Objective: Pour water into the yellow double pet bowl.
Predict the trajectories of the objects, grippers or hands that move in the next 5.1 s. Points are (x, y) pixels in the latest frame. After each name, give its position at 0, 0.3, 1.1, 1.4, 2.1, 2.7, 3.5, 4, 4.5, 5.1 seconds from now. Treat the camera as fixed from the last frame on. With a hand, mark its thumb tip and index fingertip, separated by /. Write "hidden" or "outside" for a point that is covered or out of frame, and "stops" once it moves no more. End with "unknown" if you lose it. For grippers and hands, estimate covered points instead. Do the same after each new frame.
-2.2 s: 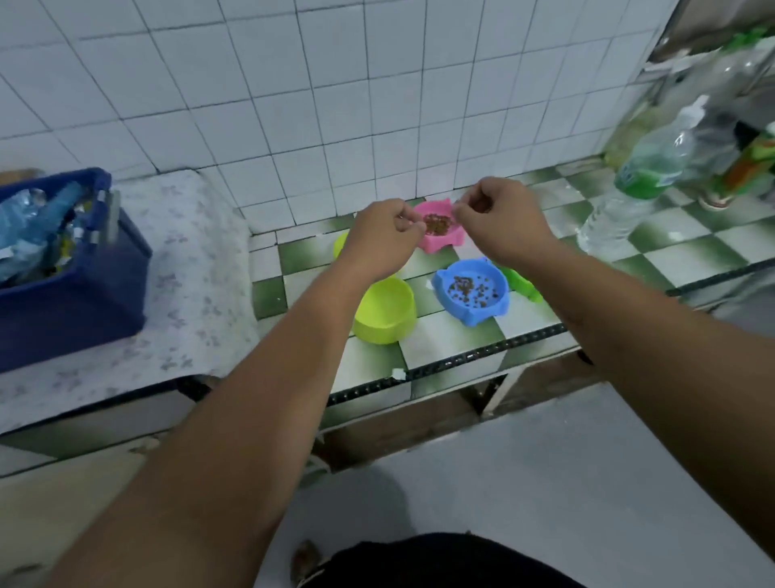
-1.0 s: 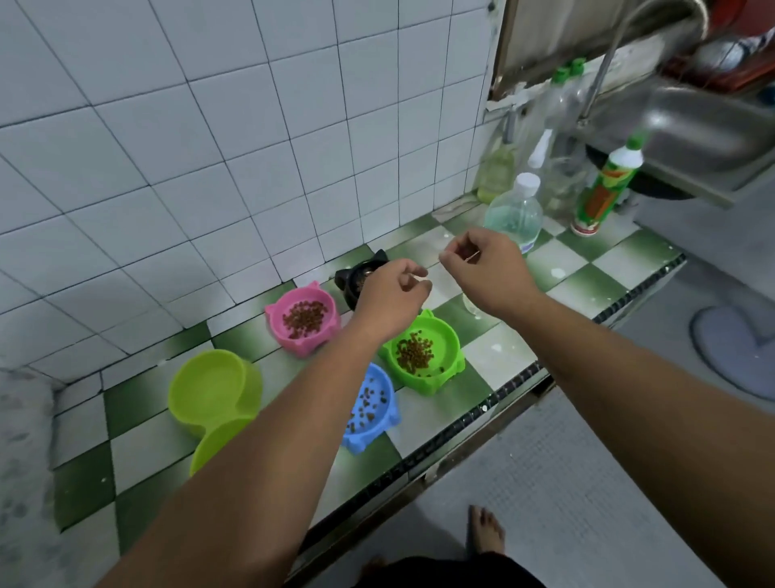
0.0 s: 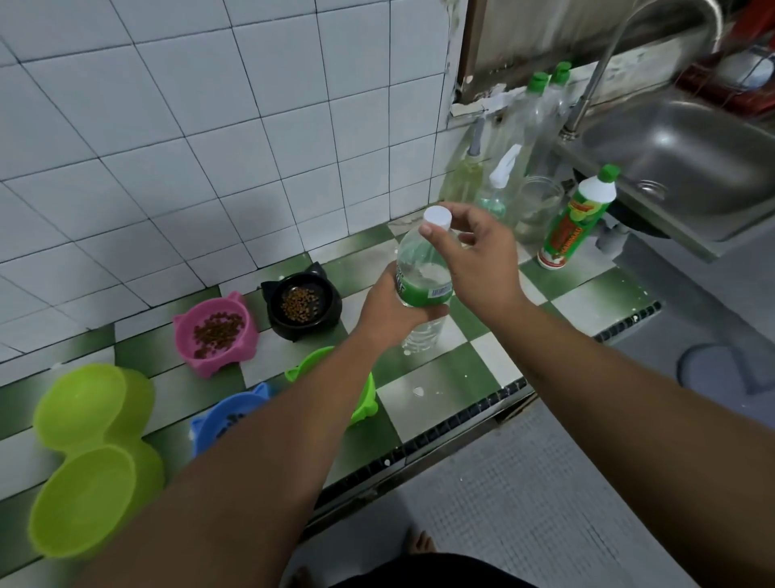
clear water bottle with green label: (424, 281) (425, 277) (281, 278) (133, 353) outside outside outside outside outside outside
white bottle cap: (437, 217) (440, 206) (214, 176) outside outside outside outside outside outside outside
left hand: (449, 313)/(416, 268) (452, 300)/(419, 262) (314, 311)/(275, 268) (179, 377)/(140, 326) outside outside outside outside outside outside
right hand: (423, 225)/(433, 213) (428, 215)/(433, 203) (218, 179)/(202, 166) outside outside outside outside outside outside outside

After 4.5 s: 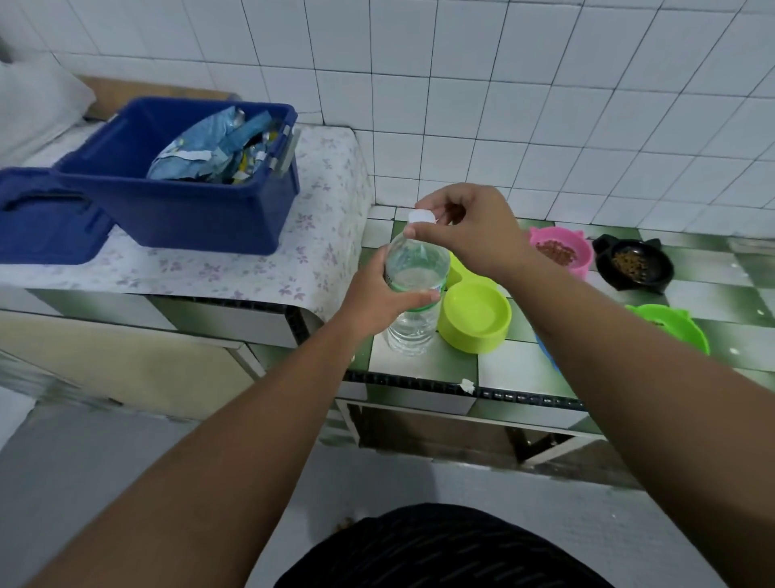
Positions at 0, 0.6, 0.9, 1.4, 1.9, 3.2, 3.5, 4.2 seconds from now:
clear water bottle with green label: (414, 284) (416, 285) (416, 285) (417, 286) (415, 286) (437, 240) (501, 227) (583, 250)
white bottle cap: (421, 219) (424, 218) (426, 208) (473, 290) (488, 364) hidden (492, 361) (492, 361)
left hand: (440, 296)/(412, 251) (443, 297)/(414, 252) (443, 298)/(414, 250) (438, 305)/(413, 259) (429, 312)/(406, 268) (469, 259)/(427, 228) (529, 246)/(492, 221) (616, 256)/(572, 245)
right hand: (407, 233)/(417, 216) (407, 226)/(415, 205) (418, 216)/(413, 197) (470, 299)/(480, 295) (489, 376)/(491, 378) (478, 326)/(502, 309) (564, 272)/(538, 283) (603, 320)/(619, 266)

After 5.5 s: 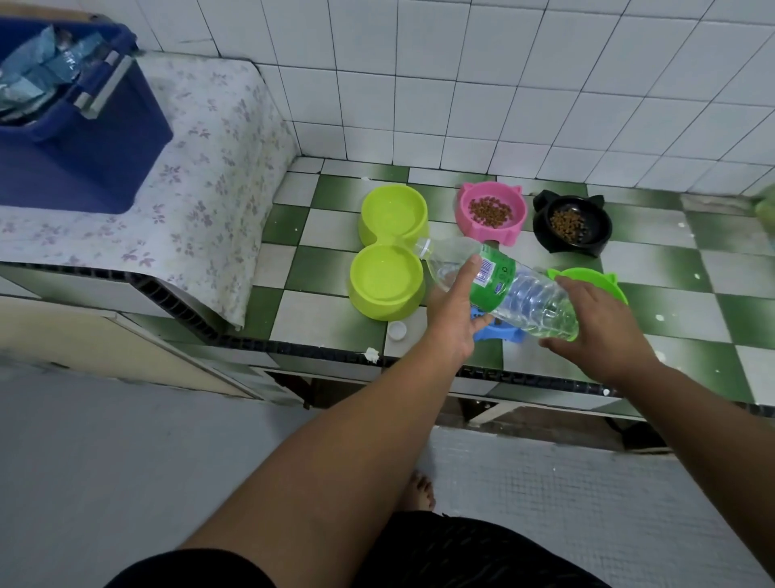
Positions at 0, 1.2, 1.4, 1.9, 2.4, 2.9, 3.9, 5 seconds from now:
clear water bottle with green label: (499, 285) (496, 286) (496, 286) (496, 286) (495, 286) (492, 282) (487, 220) (488, 212)
left hand: (480, 260)/(468, 273) (475, 267)/(470, 280) (473, 267)/(470, 283) (475, 267)/(473, 283) (473, 267)/(469, 284) (471, 265)/(467, 280) (470, 201)/(460, 218) (469, 193)/(468, 215)
right hand: (540, 348)/(555, 280) (548, 341)/(559, 273) (549, 342)/(557, 274) (548, 335)/(558, 269) (548, 339)/(558, 271) (545, 333)/(555, 268) (531, 275)/(545, 214) (538, 252)/(545, 191)

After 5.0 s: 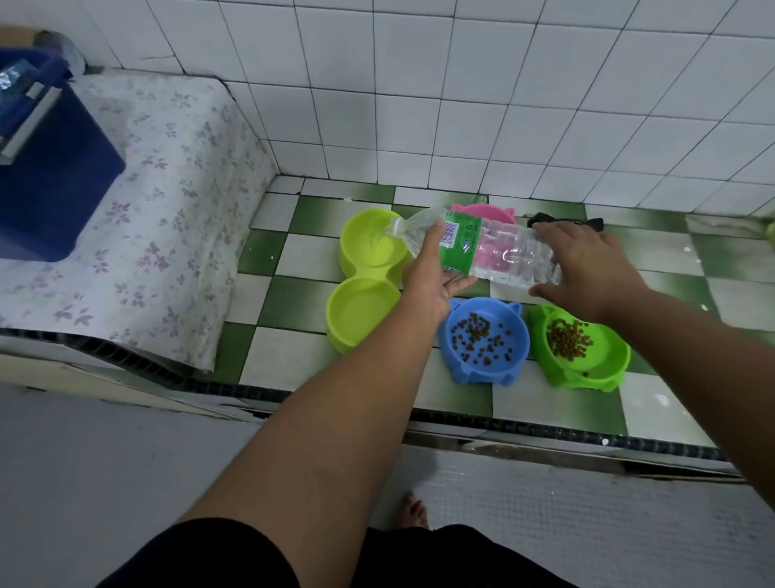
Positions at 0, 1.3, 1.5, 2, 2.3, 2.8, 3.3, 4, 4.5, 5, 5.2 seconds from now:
clear water bottle with green label: (475, 246) (481, 220) (472, 196) (406, 171) (355, 194) (247, 275) (230, 303) (237, 295) (228, 300) stops
white bottle cap: (376, 373) (376, 373) (376, 373) (376, 373) (376, 373) (376, 372) (376, 370) (326, 319) (139, 213) (166, 234) (174, 236)
left hand: (453, 226)/(454, 246) (467, 189)/(455, 210) (469, 163)/(445, 190) (417, 139)/(377, 145) (360, 165)/(322, 151) (271, 270)/(228, 226) (251, 303)/(210, 258) (260, 307)/(213, 259) (257, 313)/(211, 260) stops
right hand: (530, 292)/(537, 224) (515, 289)/(546, 225) (502, 280)/(539, 217) (413, 281)/(454, 213) (359, 294)/(403, 236) (306, 347)/(340, 292) (353, 385)/(396, 359) (321, 318)/(325, 306) (144, 224)/(166, 202) (173, 242)/(183, 221) (173, 243)/(194, 235)

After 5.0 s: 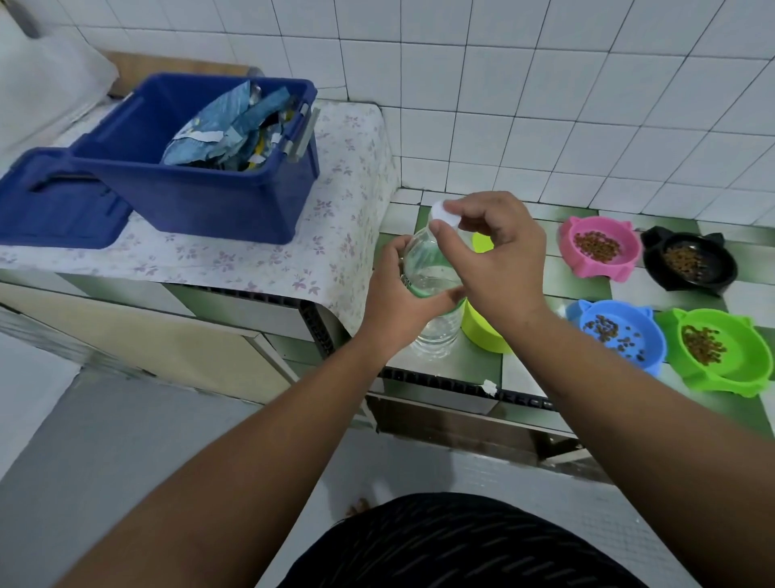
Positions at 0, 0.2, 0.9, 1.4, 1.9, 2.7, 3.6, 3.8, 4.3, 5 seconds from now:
clear water bottle with green label: (432, 279) (432, 280) (427, 282) (430, 279) (427, 277) (443, 273) (564, 213) (614, 216) outside outside
white bottle cap: (444, 215) (444, 217) (434, 220) (433, 213) (437, 211) (452, 187) (642, 74) (726, 72) outside outside
left hand: (467, 290)/(420, 246) (465, 293)/(419, 246) (455, 296)/(419, 244) (449, 293)/(419, 244) (457, 284)/(425, 245) (470, 276)/(437, 225) (600, 226)/(566, 147) (669, 222)/(614, 151) outside outside
right hand: (440, 222)/(449, 206) (434, 224)/(449, 219) (423, 231)/(456, 222) (431, 221)/(422, 205) (426, 219)/(444, 200) (462, 317)/(481, 274) (492, 290)/(547, 244) (535, 289)/(592, 244) (730, 323)/outside outside

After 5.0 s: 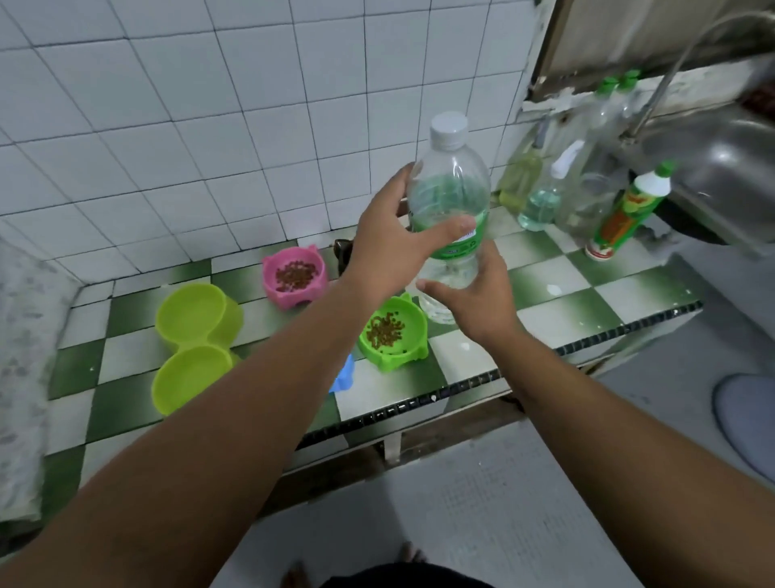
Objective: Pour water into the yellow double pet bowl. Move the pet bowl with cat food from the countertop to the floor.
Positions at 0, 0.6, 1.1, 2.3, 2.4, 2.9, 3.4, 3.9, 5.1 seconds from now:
clear water bottle with green label: (448, 221) (508, 219) (510, 231) (505, 238) stops
white bottle cap: (449, 127) (528, 157) (537, 172) (531, 178) stops
blue pet bowl with cat food: (343, 373) (343, 373) (343, 373) (343, 373) (343, 373) (343, 373) (343, 373) (319, 359) (278, 345)
green pet bowl with cat food: (392, 331) (392, 331) (392, 331) (392, 331) (392, 331) (392, 331) (392, 331) (391, 331) (366, 318)
left hand: (474, 222)/(436, 165) (532, 226)/(500, 188) (538, 236)/(505, 198) (303, 314)/(297, 302) (281, 325)/(276, 314) (276, 359)/(270, 355) (293, 368)/(269, 366) (292, 370)/(293, 377) (238, 363)/(230, 355)
right hand: (418, 280)/(453, 240) (481, 265)/(508, 240) (493, 273)/(513, 251) (360, 324)/(384, 303) (348, 327)/(370, 307) (367, 334)/(384, 319) (413, 326)/(430, 317) (410, 330)/(426, 333) (396, 319)/(406, 316)

